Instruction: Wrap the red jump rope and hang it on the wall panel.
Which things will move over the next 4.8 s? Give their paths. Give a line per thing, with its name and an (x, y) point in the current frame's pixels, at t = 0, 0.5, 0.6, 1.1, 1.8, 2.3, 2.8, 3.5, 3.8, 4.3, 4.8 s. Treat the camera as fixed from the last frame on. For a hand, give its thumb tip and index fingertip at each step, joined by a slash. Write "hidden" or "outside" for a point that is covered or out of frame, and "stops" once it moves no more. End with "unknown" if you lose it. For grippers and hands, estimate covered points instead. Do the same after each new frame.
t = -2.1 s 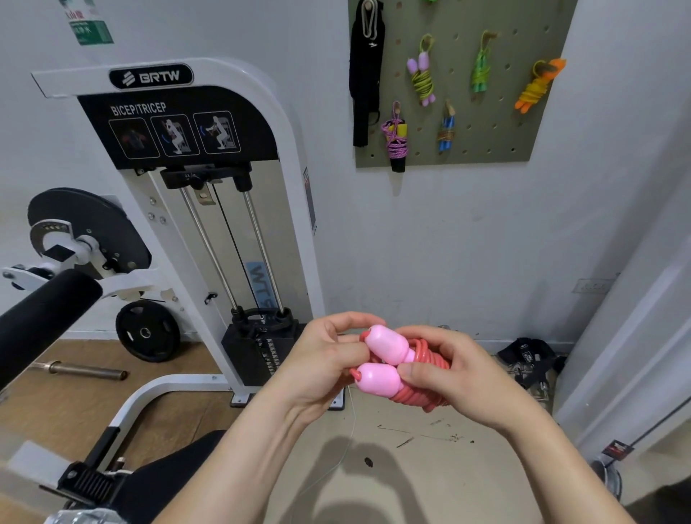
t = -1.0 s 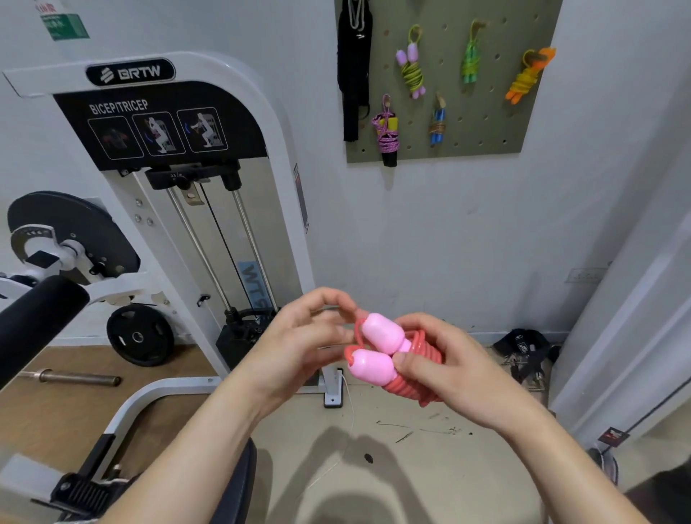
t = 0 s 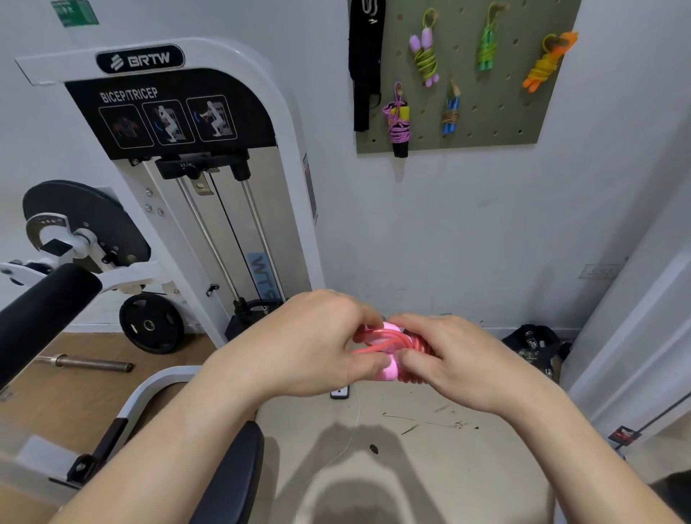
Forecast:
red jump rope with pink handles: (397, 352) (415, 345) (413, 342) (427, 339) (426, 341) (433, 344) (427, 335) (431, 353) (432, 365) (431, 370) (420, 381)
left hand: (398, 351)/(387, 339) (391, 316)/(366, 326) (388, 317)/(371, 327) (398, 357)/(408, 349) (391, 323)/(394, 310) (397, 331)/(408, 321) (400, 323)/(399, 305) (404, 315)/(393, 298) (398, 317)/(418, 311) (414, 332)/(413, 334) (384, 326)/(374, 362)
right hand: (397, 351)/(387, 344) (415, 338)/(421, 349) (414, 336)/(420, 341) (424, 333)/(422, 341) (414, 332)/(408, 342) (428, 337)/(405, 330) (419, 329)/(390, 304) (427, 298)/(405, 294) (427, 307)/(406, 313) (440, 305)/(380, 318) (427, 328)/(386, 305)

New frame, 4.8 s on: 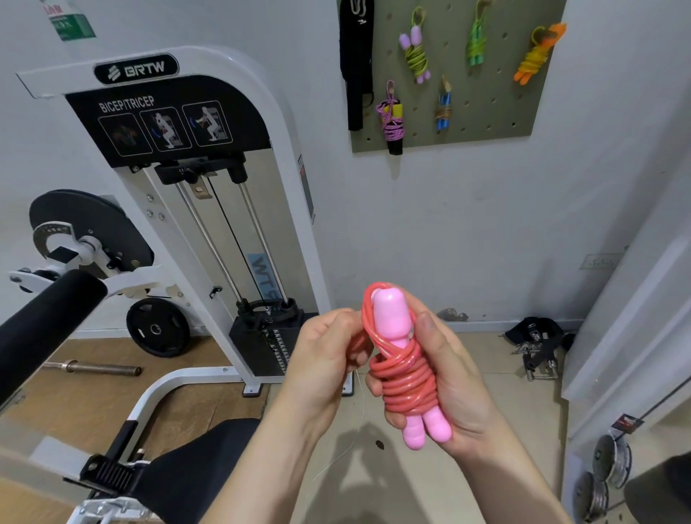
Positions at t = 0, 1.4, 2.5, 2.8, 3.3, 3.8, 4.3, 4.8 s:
red jump rope with pink handles: (404, 365) (396, 366) (453, 333) (520, 269) (535, 181) (459, 134) (459, 115) (494, 61)
left hand: (370, 315)/(362, 350) (381, 317)/(397, 334) (450, 261)/(434, 260) (463, 199)/(459, 201) (503, 149)/(498, 158) (453, 104)/(455, 99) (459, 125)/(460, 104) (481, 67)/(494, 53)
right hand: (405, 313)/(371, 295) (384, 305)/(373, 328) (437, 299)/(441, 300) (477, 209)/(487, 233) (505, 149)/(508, 155) (454, 116)/(441, 129) (482, 90)/(449, 101) (510, 35)/(504, 31)

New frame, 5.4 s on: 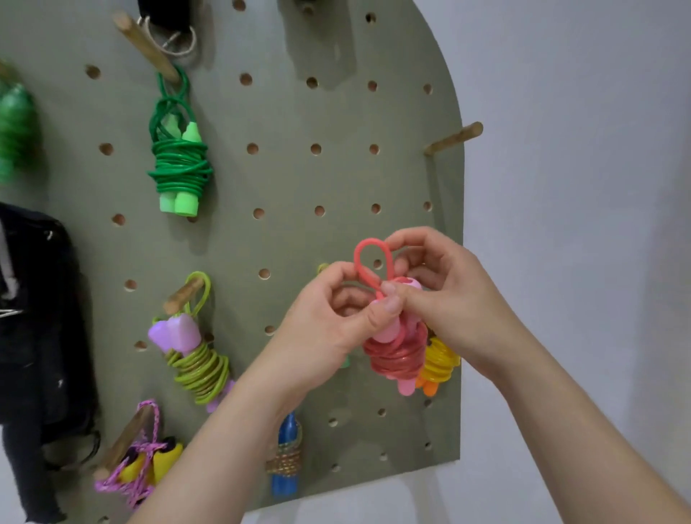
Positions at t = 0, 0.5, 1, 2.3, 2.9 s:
red jump rope with pink handles: (397, 340) (423, 307) (479, 212) (440, 221) (442, 220)
left hand: (406, 300)/(386, 286) (441, 208)/(436, 226) (482, 118)/(470, 111) (459, 179)/(434, 154) (446, 208)/(430, 164)
right hand: (380, 288)/(380, 254) (432, 217)/(407, 222) (495, 129)/(480, 146) (457, 164)/(440, 181) (457, 189)/(458, 188)

